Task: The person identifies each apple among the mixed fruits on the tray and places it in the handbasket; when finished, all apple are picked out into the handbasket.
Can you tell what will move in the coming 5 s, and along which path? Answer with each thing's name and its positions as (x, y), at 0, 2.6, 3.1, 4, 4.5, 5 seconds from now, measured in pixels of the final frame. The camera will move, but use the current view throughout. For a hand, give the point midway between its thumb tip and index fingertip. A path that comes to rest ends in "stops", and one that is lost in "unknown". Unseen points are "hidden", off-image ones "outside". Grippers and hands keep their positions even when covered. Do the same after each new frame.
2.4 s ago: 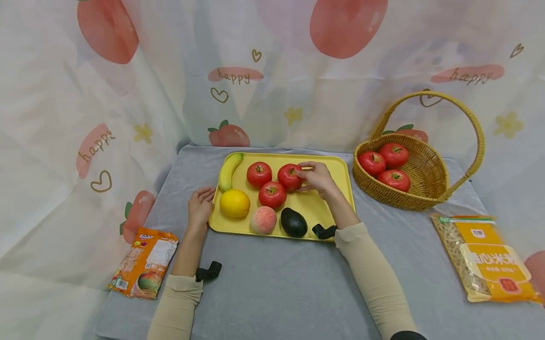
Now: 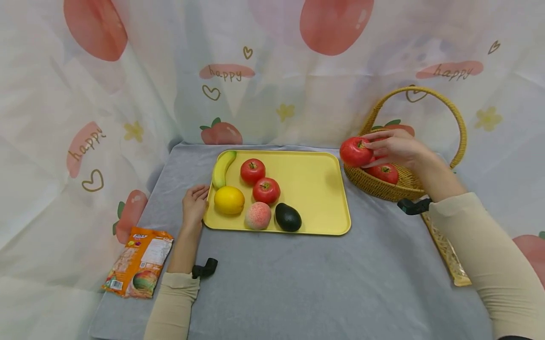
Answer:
red apple: (356, 152) hidden hidden (405, 166) stops

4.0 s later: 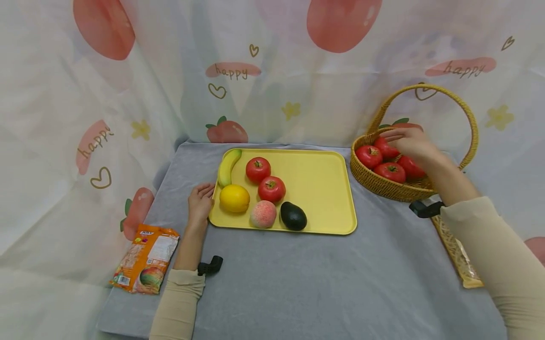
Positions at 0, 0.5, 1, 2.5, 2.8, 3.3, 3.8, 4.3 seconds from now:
right hand: (393, 139) (360, 147) (340, 152) (299, 172) (296, 175) (290, 177) (284, 181) (285, 180)

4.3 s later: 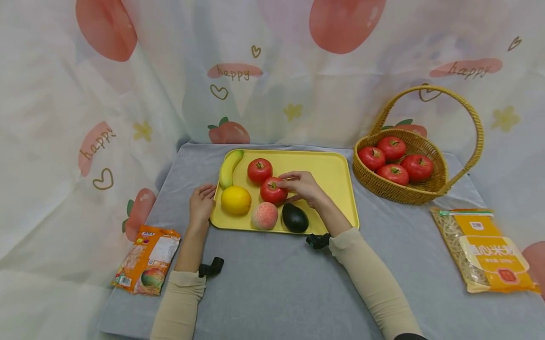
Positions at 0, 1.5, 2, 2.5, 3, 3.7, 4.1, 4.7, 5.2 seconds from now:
red apple: (273, 191) (291, 172) (311, 156) (334, 144) (354, 139) (373, 135) (378, 135) (379, 137) (382, 139)
right hand: (287, 181) (306, 162) (328, 146) (350, 134) (372, 128) (391, 124) (396, 124) (397, 127) (400, 129)

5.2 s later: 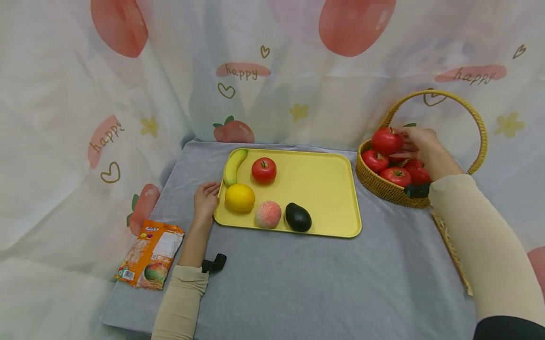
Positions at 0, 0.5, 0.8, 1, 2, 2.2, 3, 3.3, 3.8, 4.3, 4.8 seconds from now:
right hand: (404, 132) (410, 129) (402, 123) (387, 122) (324, 139) (319, 143) (297, 154) (291, 156) (286, 159) (280, 160) (275, 163)

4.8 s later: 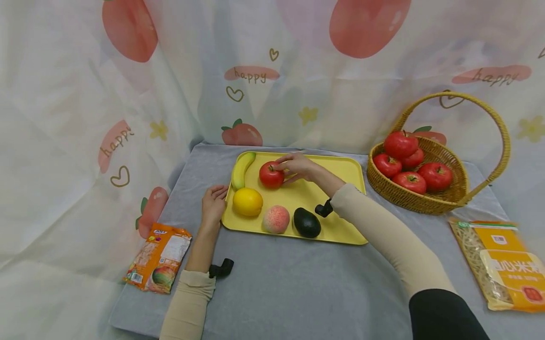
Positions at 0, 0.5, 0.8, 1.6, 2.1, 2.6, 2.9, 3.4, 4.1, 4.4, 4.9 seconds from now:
red apple: (272, 175) (275, 173) (277, 171) (294, 166) (310, 169) (331, 169) (342, 169) (362, 166) (388, 164) (396, 163) (411, 162)
right hand: (284, 166) (287, 166) (290, 164) (308, 159) (325, 160) (346, 161) (358, 160) (378, 157) (405, 155) (415, 155) (429, 155)

